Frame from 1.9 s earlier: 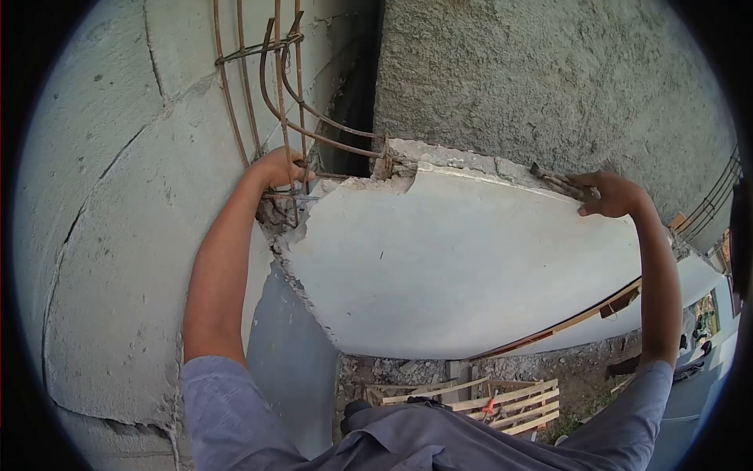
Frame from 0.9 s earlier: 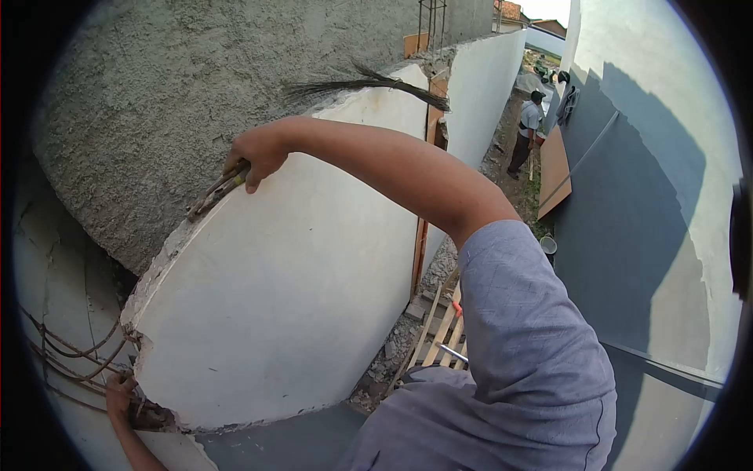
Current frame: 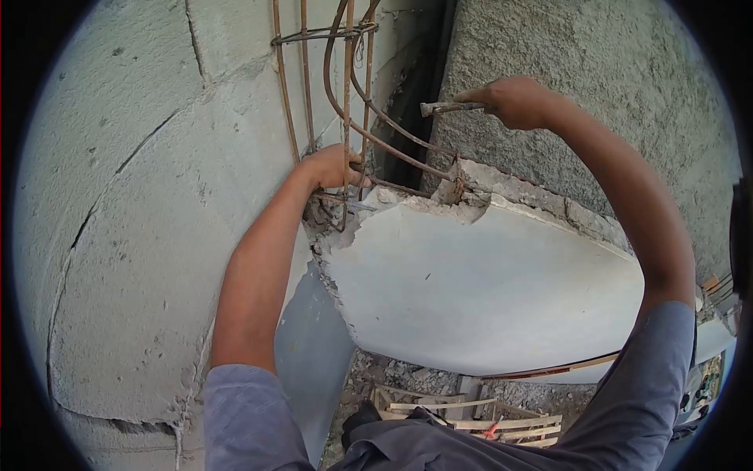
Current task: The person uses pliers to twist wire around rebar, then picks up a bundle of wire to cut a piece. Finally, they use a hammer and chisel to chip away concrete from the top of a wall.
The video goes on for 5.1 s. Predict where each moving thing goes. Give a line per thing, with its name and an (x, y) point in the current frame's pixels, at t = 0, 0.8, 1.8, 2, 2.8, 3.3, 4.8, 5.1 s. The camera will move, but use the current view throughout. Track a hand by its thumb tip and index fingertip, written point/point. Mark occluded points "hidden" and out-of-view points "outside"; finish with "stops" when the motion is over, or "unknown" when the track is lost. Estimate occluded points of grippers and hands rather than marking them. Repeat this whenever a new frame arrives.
metal pincer pliers: (461, 107) (404, 145) (401, 146) (413, 139) (416, 145) (410, 160) (417, 139) (428, 132)
left hand: (369, 189)/(361, 173) (370, 187)/(362, 177) (367, 187)/(356, 179) (366, 187)/(363, 172) (369, 186)/(364, 174) (368, 186)/(359, 176) (432, 159)/(399, 109) (429, 151)/(414, 154)
right hand: (500, 105)/(465, 96) (434, 138)/(394, 134) (418, 135)/(396, 132) (422, 140)/(423, 139) (419, 154)/(403, 140) (436, 172)/(439, 164) (434, 148)/(416, 136) (449, 123)/(432, 105)

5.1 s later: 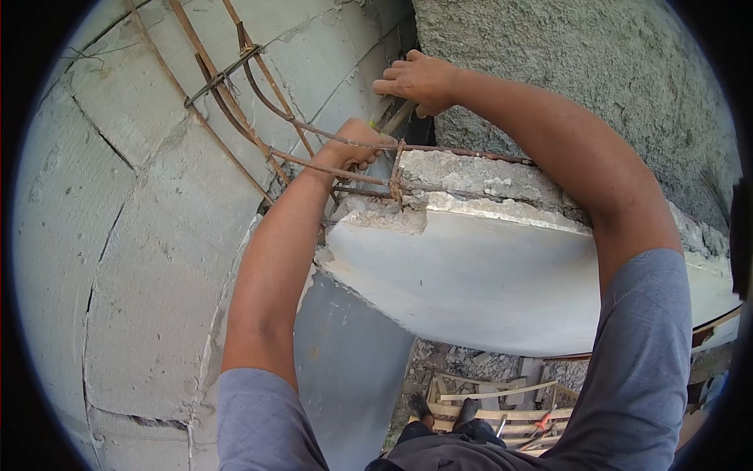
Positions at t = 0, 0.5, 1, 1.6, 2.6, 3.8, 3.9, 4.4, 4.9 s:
left hand: (398, 142)/(380, 151) (402, 144)/(396, 144) (419, 136)/(406, 143) (407, 147)/(400, 143) (406, 142)/(389, 133) (395, 148)/(390, 153) (394, 152)/(385, 156) (410, 143)/(390, 151) (358, 165)/(366, 146)
right hand: (416, 104)/(384, 91) (431, 120)/(417, 113) (421, 115)/(391, 104) (431, 125)/(417, 123) (428, 129)/(407, 125) (425, 129)/(407, 127) (423, 138)/(411, 133) (408, 116)/(398, 117) (439, 88)/(435, 86)

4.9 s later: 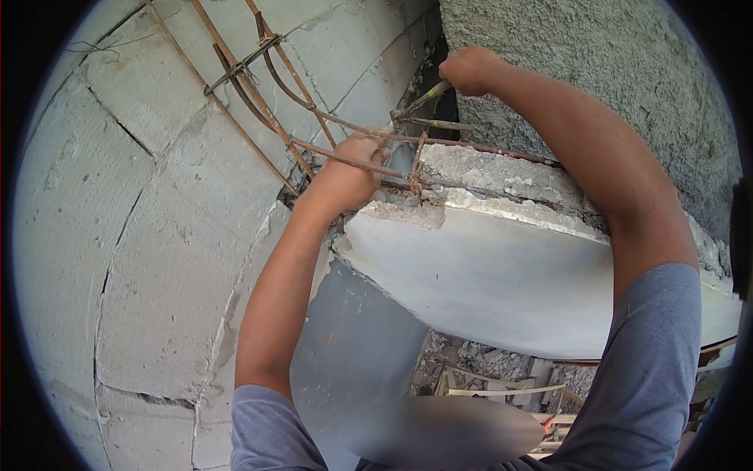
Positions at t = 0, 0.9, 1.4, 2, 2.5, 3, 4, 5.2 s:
metal pincer pliers: (426, 108) (424, 118) (429, 114) (409, 80) outside (622, 350) (673, 247) (688, 253)
left hand: (379, 156)/(387, 137) (345, 193)/(356, 167) (357, 189)/(359, 177) (332, 345)/(337, 328) (347, 413)/(352, 404) (537, 420)/(559, 373) (612, 165)/(576, 136) unknown
right hand: (464, 81)/(459, 79) (470, 88)/(460, 86) (471, 90)/(461, 88) (449, 61)/(444, 60) outside (578, 413)/(570, 373) (677, 311)/(688, 240) unknown

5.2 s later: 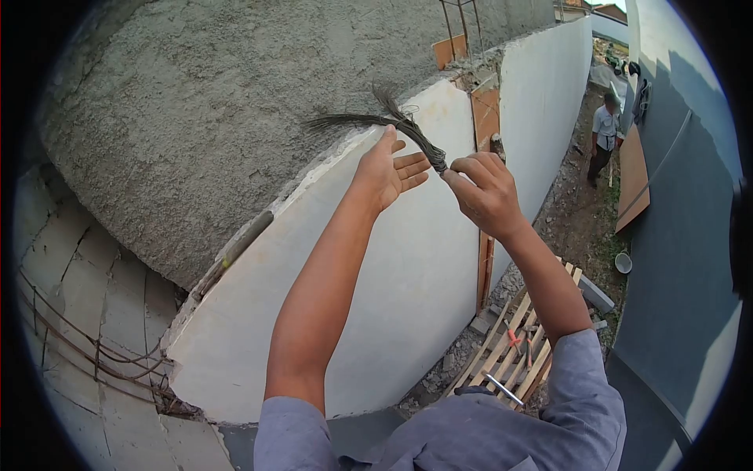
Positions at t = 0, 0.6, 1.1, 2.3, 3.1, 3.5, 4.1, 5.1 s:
thin strand of tie wire: hidden hidden (432, 184) hidden (516, 363) (462, 351) (386, 396) (352, 428)
left hand: (391, 129)/(409, 144) (405, 122)/(415, 124) (402, 127)/(410, 132) (411, 126)/(414, 130) (372, 162)/(386, 170) (435, 365)/(440, 359) (388, 401)/(390, 398) (353, 430)/(353, 426)
right hand: (458, 180)/(454, 176) (451, 183)/(455, 182) (438, 188)/(435, 194) (620, 412)/(613, 423) (522, 382)/(526, 395) (493, 326)/(496, 344) (393, 396)/(382, 390) (352, 427)/(353, 425)

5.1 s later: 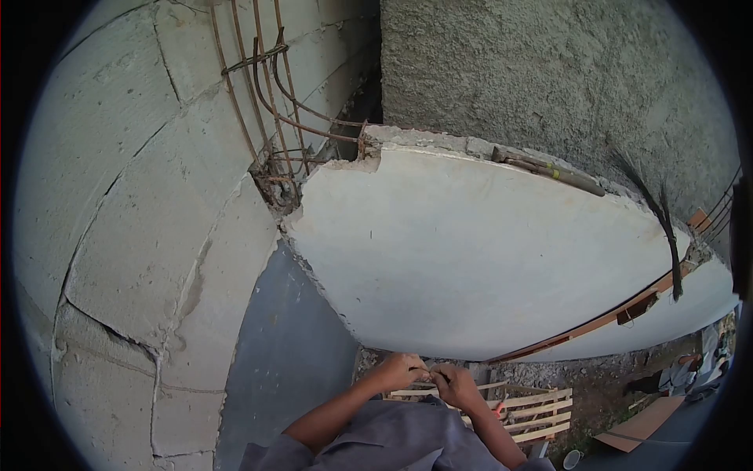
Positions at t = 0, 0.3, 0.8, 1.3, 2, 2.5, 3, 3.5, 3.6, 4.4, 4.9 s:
thin strand of tie wire: (428, 373) (439, 366) (445, 358) (440, 358) (438, 354) (411, 342) (395, 330) (399, 332) (396, 340) (380, 332) (378, 335)
left hand: (427, 375)/(426, 370) (432, 355)/(435, 354) (441, 354)/(441, 353) (439, 353)/(437, 350) (420, 331)/(429, 339) (337, 275)/(347, 282) (324, 263)/(333, 267) (307, 259)/(317, 262) (303, 257)/(314, 261) (274, 253)/(286, 254) (274, 237)/(287, 241)
right hand: (435, 374)/(434, 372) (448, 367)/(447, 367) (450, 361)/(447, 365) (447, 364)/(446, 360) (441, 364)/(442, 356) (454, 386)/(462, 362) (462, 376)/(466, 357) (476, 369)/(472, 373) (481, 381)/(476, 385) (485, 384)/(470, 392) (452, 392)/(450, 397)

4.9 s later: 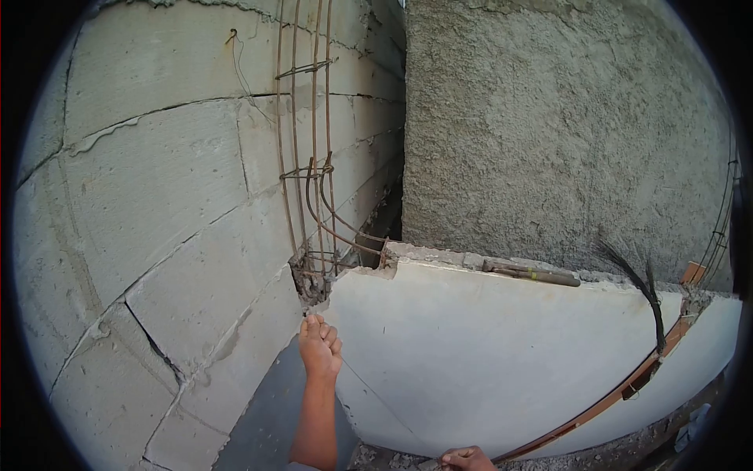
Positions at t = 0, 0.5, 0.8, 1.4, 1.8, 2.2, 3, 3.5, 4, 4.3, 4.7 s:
thin strand of tie wire: (382, 403) (389, 411) (429, 441) (439, 439) (438, 443) (437, 444) (446, 437) (445, 441) (429, 432) (400, 407) (388, 406)
left hand: (309, 316)/(319, 321) (339, 328)/(350, 336) (433, 409)/(433, 415) (441, 431)/(441, 438) (437, 438)/(437, 449) (435, 443)/(436, 452) (444, 437)/(450, 446) (429, 453)/(442, 455) (416, 449)/(425, 445) (393, 408)/(399, 409) (358, 391)/(359, 385)
right hand: (444, 458)/(442, 464) (437, 459)/(436, 460) (438, 441)/(436, 438) (443, 440)/(443, 437) (441, 443)/(442, 440) (444, 442)/(444, 441) (452, 428)/(449, 431) (480, 408)/(475, 416) (443, 394)/(443, 403) (394, 412)/(398, 411) (377, 407)/(372, 402)

